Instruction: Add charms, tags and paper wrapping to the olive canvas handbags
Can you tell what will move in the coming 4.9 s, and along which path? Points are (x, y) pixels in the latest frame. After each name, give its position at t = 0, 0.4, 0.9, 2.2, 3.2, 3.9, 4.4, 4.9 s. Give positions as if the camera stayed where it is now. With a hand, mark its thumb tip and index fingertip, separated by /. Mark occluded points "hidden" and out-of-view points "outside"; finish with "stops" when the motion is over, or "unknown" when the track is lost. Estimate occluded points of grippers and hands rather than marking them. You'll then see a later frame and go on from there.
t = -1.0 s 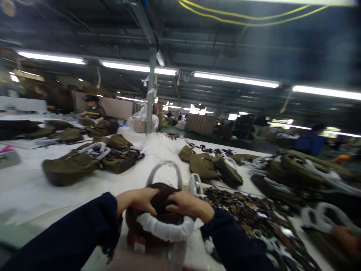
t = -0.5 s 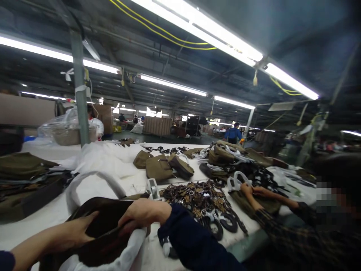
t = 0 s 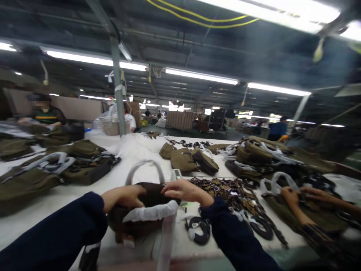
olive canvas handbag with wrapped handles: (144, 215) (142, 213) (139, 218) (130, 222) (133, 214) (126, 221) (131, 204) (132, 205)
left hand: (142, 209)/(147, 197) (139, 209)/(145, 193) (139, 204)/(144, 199) (80, 236)/(89, 227) (104, 223)/(109, 208) (97, 230)/(98, 216) unknown
right hand: (165, 195)/(161, 195) (169, 202)/(164, 202) (158, 199)/(158, 203) (166, 201)/(164, 200) (171, 201)/(167, 195) (169, 203)/(167, 193) (165, 198)/(167, 190) (148, 185)/(153, 187)

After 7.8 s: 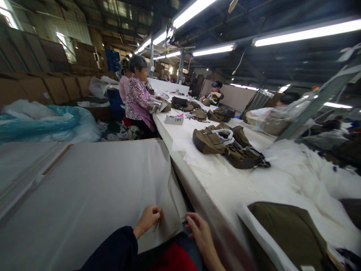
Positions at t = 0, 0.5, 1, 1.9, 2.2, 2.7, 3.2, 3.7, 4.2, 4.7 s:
sheet of grey stuffing paper: (104, 196) (98, 198) (78, 209) (123, 201) (132, 197) (135, 196) (131, 191) (135, 191) (129, 189) (132, 185)
right hand: (188, 218)/(185, 217) (169, 201)/(168, 211) (161, 199)/(161, 204) unknown

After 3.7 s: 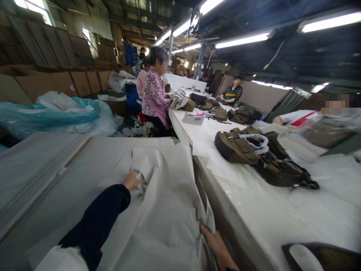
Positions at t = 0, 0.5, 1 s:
left hand: (142, 182)/(141, 179) (165, 215)/(168, 213) (169, 224)/(166, 205)
right hand: (202, 224)/(199, 223) (170, 229)/(166, 223) (177, 236)/(172, 223)

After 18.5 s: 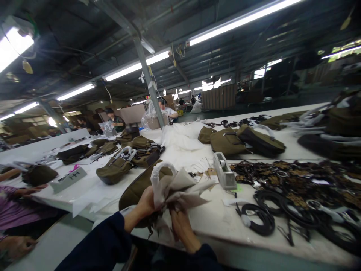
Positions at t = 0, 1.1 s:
sheet of grey stuffing paper: (178, 196) (180, 188)
right hand: (170, 200)/(168, 198) (177, 198)/(176, 191)

